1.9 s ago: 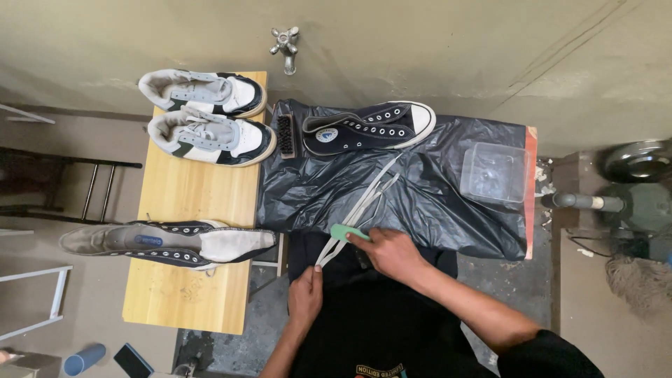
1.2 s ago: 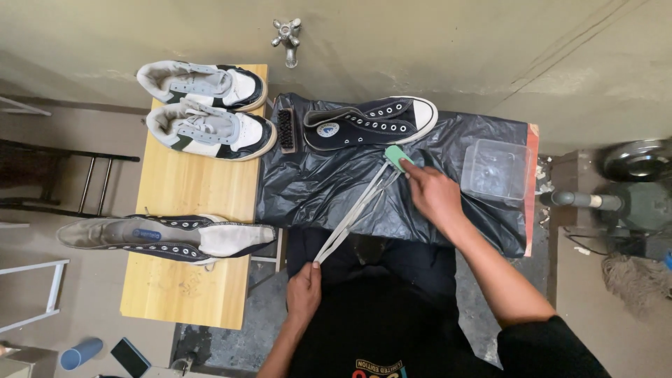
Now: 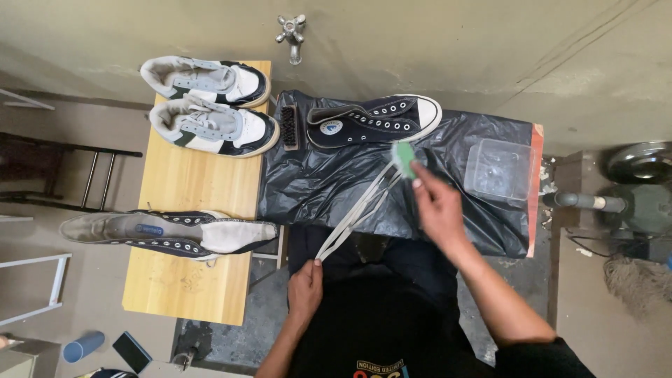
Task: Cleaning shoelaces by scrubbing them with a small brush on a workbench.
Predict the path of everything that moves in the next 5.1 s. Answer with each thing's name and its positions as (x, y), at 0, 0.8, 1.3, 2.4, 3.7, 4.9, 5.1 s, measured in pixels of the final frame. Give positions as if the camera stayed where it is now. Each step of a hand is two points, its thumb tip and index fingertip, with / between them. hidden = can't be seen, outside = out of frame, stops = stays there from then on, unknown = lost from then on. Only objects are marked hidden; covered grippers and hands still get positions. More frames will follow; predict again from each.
small green scrub brush: (404, 159) (404, 160) (344, 231) (342, 236) (343, 221) (362, 215) (384, 187)
right hand: (411, 187)/(407, 167) (422, 180)/(407, 162) (365, 246)/(347, 234) (363, 248)/(345, 237) (368, 236)/(348, 224) (384, 230)/(366, 215) (408, 207)/(390, 189)

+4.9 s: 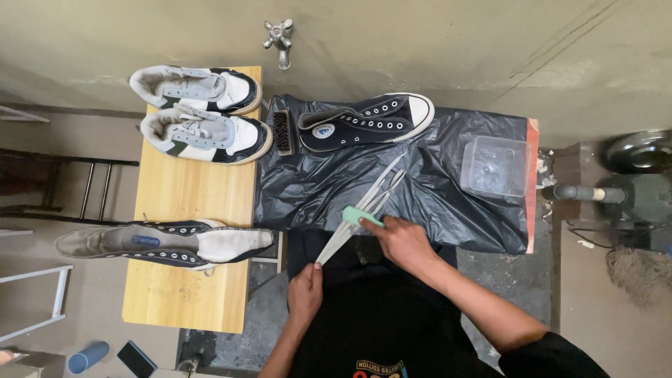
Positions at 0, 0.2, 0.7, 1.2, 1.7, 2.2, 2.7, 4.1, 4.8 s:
small green scrub brush: (358, 216) (380, 188) (397, 161) (370, 197) (406, 154) (353, 220) (402, 161) (398, 175) (340, 241)
bunch of white shoelaces: (363, 206) (358, 215) (355, 216) (356, 218) (360, 214) (365, 207) (359, 215) (361, 216) (366, 210)
right hand: (381, 230)/(363, 217) (404, 207)/(386, 189) (409, 192)/(400, 171) (389, 213)/(375, 198) (418, 175)/(410, 155) (374, 235)/(356, 221) (418, 185)/(405, 164) (414, 199)/(398, 177) (362, 254)/(343, 243)

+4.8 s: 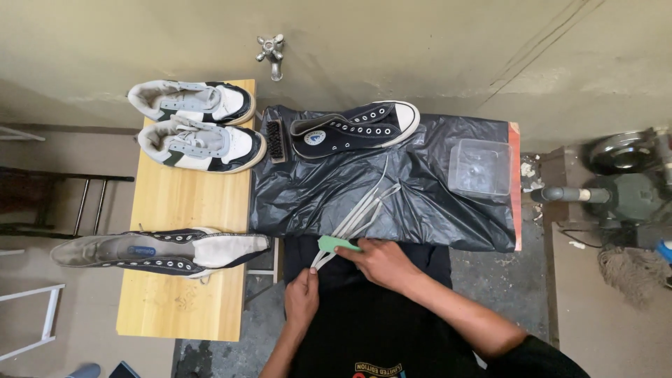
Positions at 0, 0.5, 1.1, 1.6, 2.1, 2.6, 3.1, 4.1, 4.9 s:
small green scrub brush: (335, 245) (345, 239) (366, 200) (396, 156) (359, 211) (397, 158) (360, 210) (436, 163) (351, 192)
bunch of white shoelaces: (360, 215) (359, 215) (352, 222) (352, 217) (349, 226) (353, 218) (349, 225) (352, 227) (347, 262)
left hand: (312, 271)/(311, 289) (313, 271)/(310, 287) (313, 272)/(313, 288) (312, 272)/(311, 289) (313, 272)/(313, 287) (312, 272)/(311, 290) (313, 273)/(311, 289) (316, 269)/(309, 290) (334, 238)/(359, 240)
right hand: (357, 257)/(338, 246) (366, 247)/(348, 241) (387, 214)/(370, 202) (408, 178)/(401, 160) (382, 223)/(362, 211) (409, 179)/(398, 160) (381, 222)/(362, 210) (412, 197)/(416, 173) (340, 220)/(345, 209)

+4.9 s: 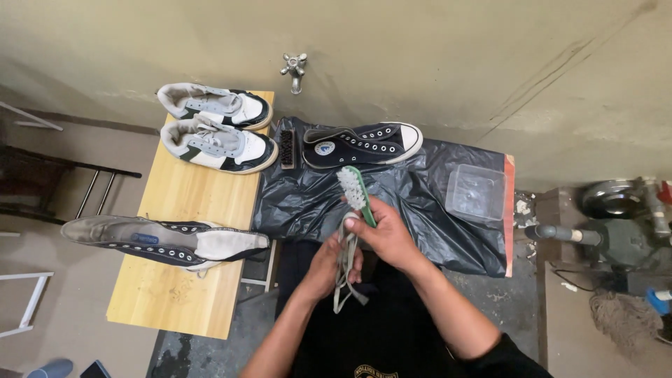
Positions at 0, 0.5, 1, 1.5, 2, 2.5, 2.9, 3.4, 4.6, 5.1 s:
small green scrub brush: (356, 193) (368, 176) (378, 170) (372, 209) (368, 209) (400, 181) (369, 212) (376, 193) (384, 193) (366, 212)
bunch of white shoelaces: (345, 260) (357, 216) (369, 208) (377, 202) (375, 201) (371, 208) (376, 203) (364, 209) (366, 208) (375, 202)
left hand: (335, 237)/(358, 244) (352, 233)/(348, 231) (355, 229)/(357, 215) (356, 226)/(355, 222) stops
right hand: (343, 218)/(349, 209) (367, 195)/(368, 184) (383, 185)/(392, 163) (387, 228)/(373, 216) (383, 227)/(371, 214) (406, 206)/(396, 188) (385, 231)/(368, 218) (387, 219)/(374, 202) (396, 216)/(383, 202) (383, 233)/(366, 220)

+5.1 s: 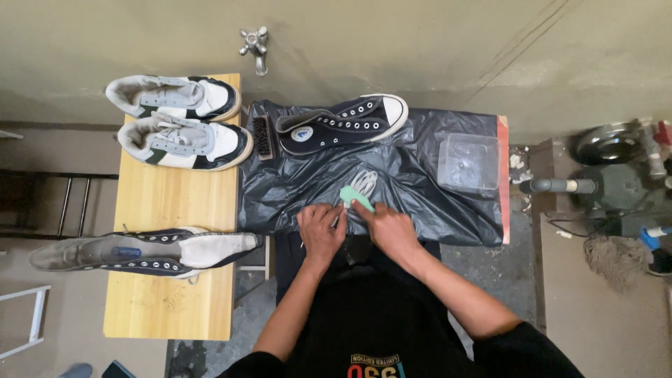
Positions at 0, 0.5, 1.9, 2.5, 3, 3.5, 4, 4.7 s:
small green scrub brush: (354, 197) (375, 169) (377, 168) (326, 204) (330, 200) (380, 173) (376, 149) (348, 198)
bunch of white shoelaces: (362, 186) (357, 192) (358, 192) (363, 185) (342, 211) (356, 206) (360, 171) (356, 183)
left hand: (344, 213)/(343, 211) (344, 214)/(343, 212) (344, 214)/(343, 212) (342, 217)/(339, 212) (344, 211)/(334, 221) (345, 166)/(338, 162) (363, 192)/(358, 182) (339, 214)/(328, 222)
right hand: (374, 218)/(356, 206) (388, 196)/(374, 182) (390, 192)/(378, 175) (342, 212)/(330, 194) (339, 221)/(333, 195) (366, 189)/(362, 176) (367, 163)/(372, 156) (367, 215)/(348, 203)

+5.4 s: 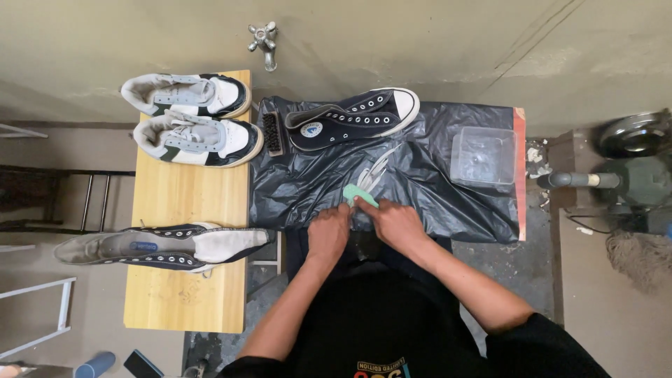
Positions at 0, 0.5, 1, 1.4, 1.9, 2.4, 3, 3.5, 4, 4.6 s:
small green scrub brush: (358, 195) (401, 144) (369, 179) (408, 146) (379, 180) (413, 148) (396, 165) (358, 199) (395, 159) (389, 164)
bunch of white shoelaces: (372, 175) (368, 184) (361, 191) (369, 188) (364, 192) (371, 189) (367, 188) (373, 182) (367, 187) (366, 190)
right hand: (376, 216)/(358, 203) (412, 170)/(398, 152) (389, 203)/(370, 188) (411, 173)/(400, 155) (395, 202)/(377, 185) (422, 170)/(409, 150) (409, 191)/(392, 171) (376, 218)/(358, 205) (407, 185)/(391, 165) (406, 191)/(387, 173)

